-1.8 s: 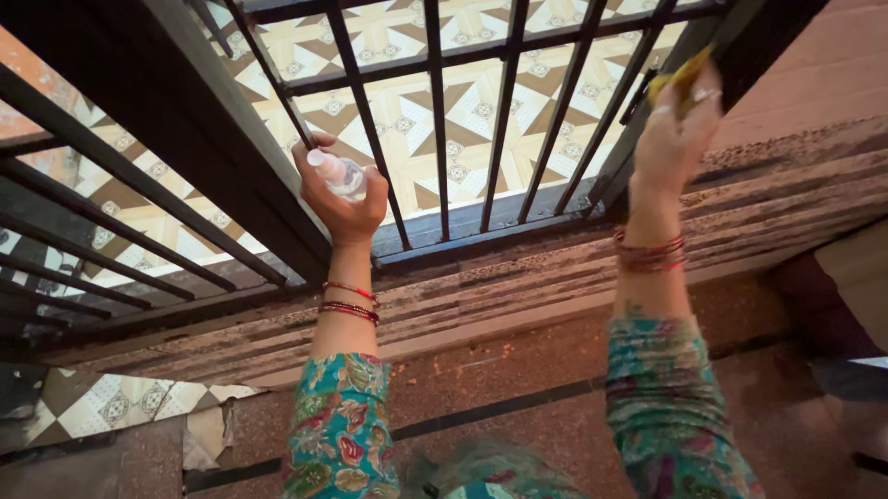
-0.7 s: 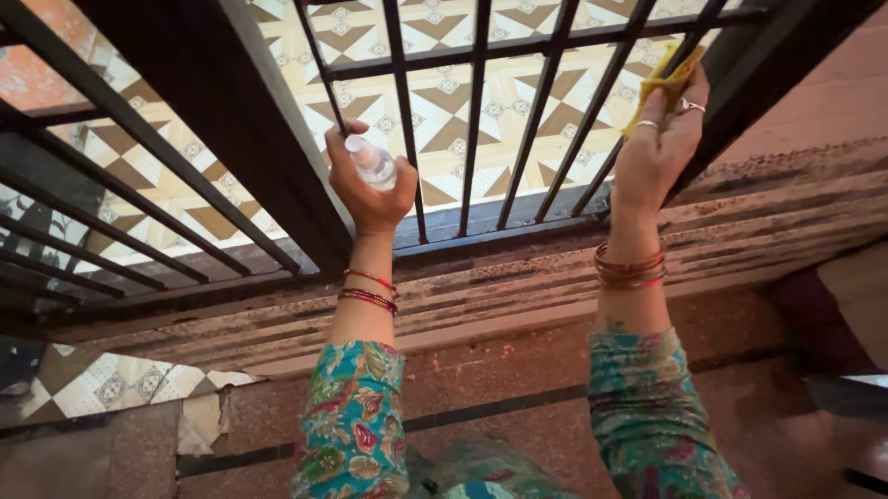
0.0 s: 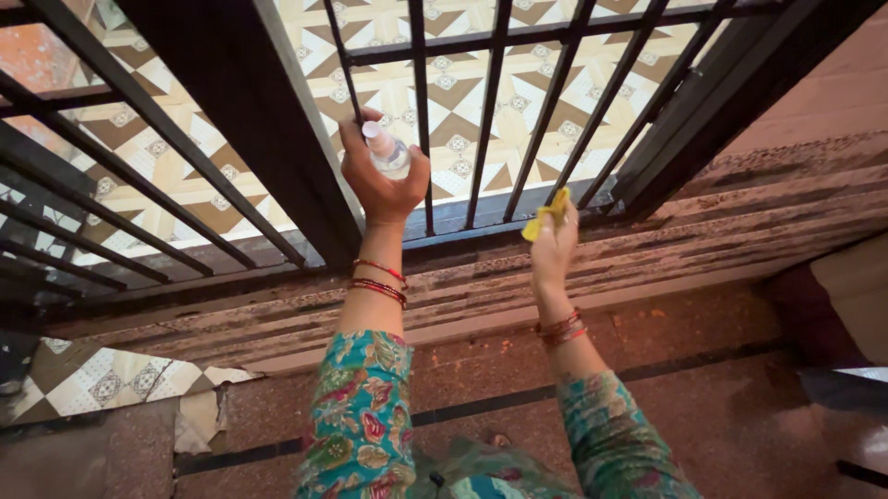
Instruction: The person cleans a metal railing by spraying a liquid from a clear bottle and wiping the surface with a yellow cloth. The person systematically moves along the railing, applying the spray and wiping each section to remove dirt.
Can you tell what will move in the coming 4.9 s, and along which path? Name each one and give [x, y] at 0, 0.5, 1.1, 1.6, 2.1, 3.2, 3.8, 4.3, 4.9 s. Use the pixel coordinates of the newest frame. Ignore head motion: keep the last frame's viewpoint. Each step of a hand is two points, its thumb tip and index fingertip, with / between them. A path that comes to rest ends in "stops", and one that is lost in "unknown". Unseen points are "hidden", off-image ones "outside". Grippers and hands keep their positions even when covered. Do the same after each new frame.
yellow cloth: [547, 216] [583, 139] [509, 204] [537, 145] [501, 234] [474, 213] [438, 148] [431, 231] [443, 236]
right hand: [554, 207]/[565, 191] [579, 148]/[589, 132] [510, 196]/[504, 189] [538, 145]/[541, 128] [510, 231]/[515, 211] [479, 218]/[485, 194] [449, 157]/[427, 150] [404, 260]/[407, 241] [440, 254]/[430, 242]

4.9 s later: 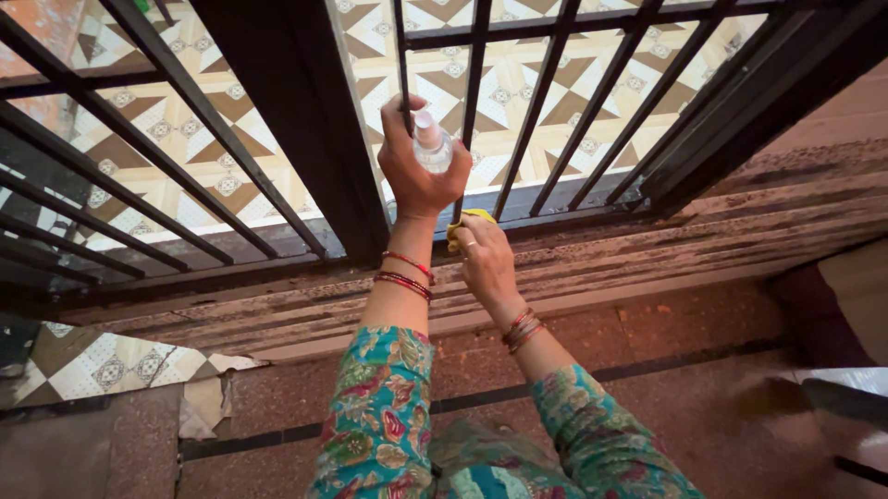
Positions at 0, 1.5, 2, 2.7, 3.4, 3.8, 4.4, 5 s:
clear spray bottle: [431, 146] [432, 150] [443, 150] [169, 278] [95, 274] [110, 217] [172, 179] [167, 173]
yellow cloth: [469, 226] [596, 204] [482, 227] [358, 218] [392, 197] [463, 220] [475, 138] [446, 222]
left hand: [454, 137]/[419, 102] [461, 146]/[430, 113] [469, 164]/[446, 108] [200, 257]/[140, 238] [130, 253]/[14, 245] [149, 201]/[46, 166] [207, 177]/[133, 109] [202, 171]/[134, 106]
right hand: [464, 244]/[456, 232] [583, 224]/[592, 226] [468, 254]/[480, 245] [367, 233]/[360, 210] [398, 209]/[389, 193] [463, 228]/[461, 227] [480, 151]/[494, 124] [446, 232]/[464, 213]

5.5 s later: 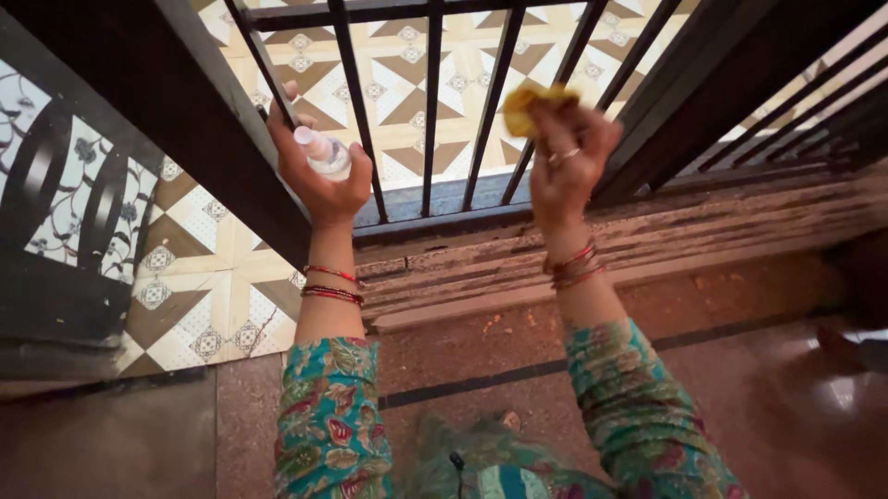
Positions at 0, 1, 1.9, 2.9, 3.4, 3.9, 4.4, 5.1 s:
clear spray bottle: [325, 154] [289, 163] [322, 139] [321, 143] [318, 150] [321, 148] [312, 146] [260, 153]
yellow cloth: [533, 107] [461, 131] [436, 96] [367, 139] [370, 222] [456, 213] [404, 224] [528, 218]
left hand: [352, 148]/[287, 94] [326, 163]/[279, 123] [354, 145]/[319, 98] [351, 150]/[321, 107] [347, 154]/[313, 111] [348, 153]/[315, 110] [343, 154]/[306, 114] [298, 151]/[246, 114]
right hand: [547, 128]/[539, 100] [480, 152]/[468, 127] [449, 123]/[437, 86] [385, 161]/[362, 131] [382, 246]/[365, 217] [455, 225]/[455, 205] [377, 249]/[353, 222] [534, 230]/[532, 203]

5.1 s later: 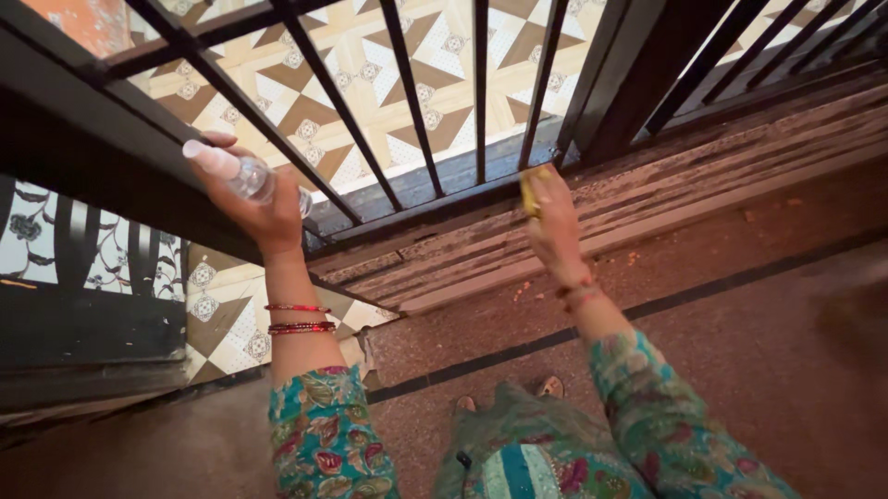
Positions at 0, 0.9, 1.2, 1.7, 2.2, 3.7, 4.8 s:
clear spray bottle: [247, 177] [250, 181] [248, 179] [257, 179] [266, 179] [269, 177] [275, 175]
yellow cloth: [531, 193] [582, 80] [574, 145] [552, 11] [532, 152] [459, 89] [384, 116]
left hand: [283, 168]/[226, 142] [279, 173]/[231, 148] [282, 170]/[232, 146] [290, 174]/[243, 149] [299, 173]/[257, 152] [300, 172]/[258, 153] [306, 171]/[261, 143]
right hand: [540, 204]/[533, 177] [574, 102]/[592, 55] [563, 151]/[580, 126] [558, 37]/outside [547, 171]/[541, 153] [461, 119]/[447, 84] [412, 150]/[375, 115]

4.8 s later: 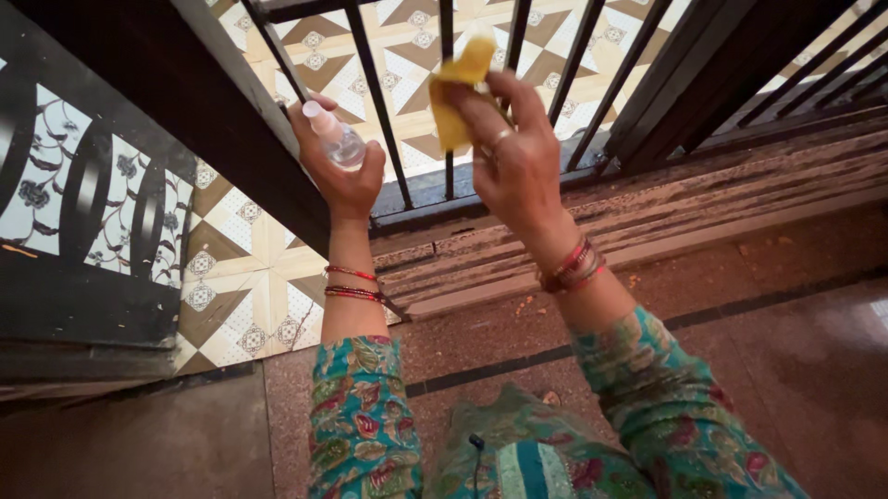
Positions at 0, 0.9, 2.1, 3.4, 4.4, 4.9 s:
clear spray bottle: [340, 141] [339, 145] [320, 147] [324, 152] [245, 172] [247, 182]
yellow cloth: [459, 91] [434, 187] [388, 224] [412, 212] [615, 122] [562, 66]
left hand: [369, 142]/[332, 108] [368, 151]/[331, 111] [350, 153]/[305, 106] [352, 158]/[310, 111] [278, 167]/[224, 138] [281, 191]/[204, 148]
right hand: [478, 129]/[453, 89] [439, 204]/[430, 180] [395, 239]/[383, 218] [426, 239]/[416, 221] [615, 135]/[628, 107] [559, 56]/[556, 44]

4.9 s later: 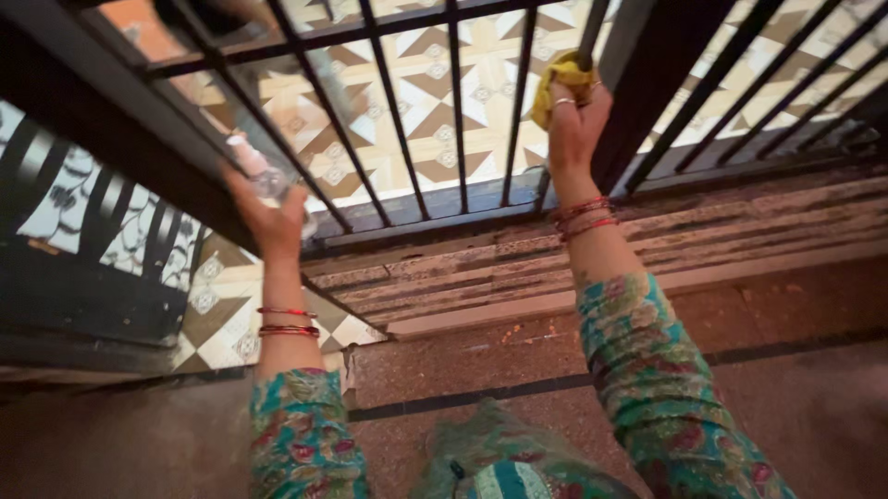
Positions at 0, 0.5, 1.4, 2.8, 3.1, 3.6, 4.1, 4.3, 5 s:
clear spray bottle: [266, 179] [299, 251] [336, 277] [256, 181] [248, 178] [251, 160] [260, 160] stops
yellow cloth: [561, 86] [563, 84] [571, 82] [590, 73] [588, 76] [583, 73] [566, 118] [556, 170] [534, 74]
left hand: [297, 189]/[231, 146] [329, 241]/[295, 226] [327, 244]/[304, 220] [297, 143]/[225, 148] [271, 160]/[199, 139] [270, 137]/[240, 106] [279, 142]/[246, 130] [281, 146]/[246, 133] [281, 151]/[249, 127]
right hand: [557, 77]/[555, 66] [559, 86]/[556, 74] [567, 86]/[562, 74] [585, 76]/[588, 59] [584, 78]/[587, 61] [580, 76]/[581, 60] [571, 117]/[571, 100] [554, 174]/[562, 159] [543, 73]/[549, 48]

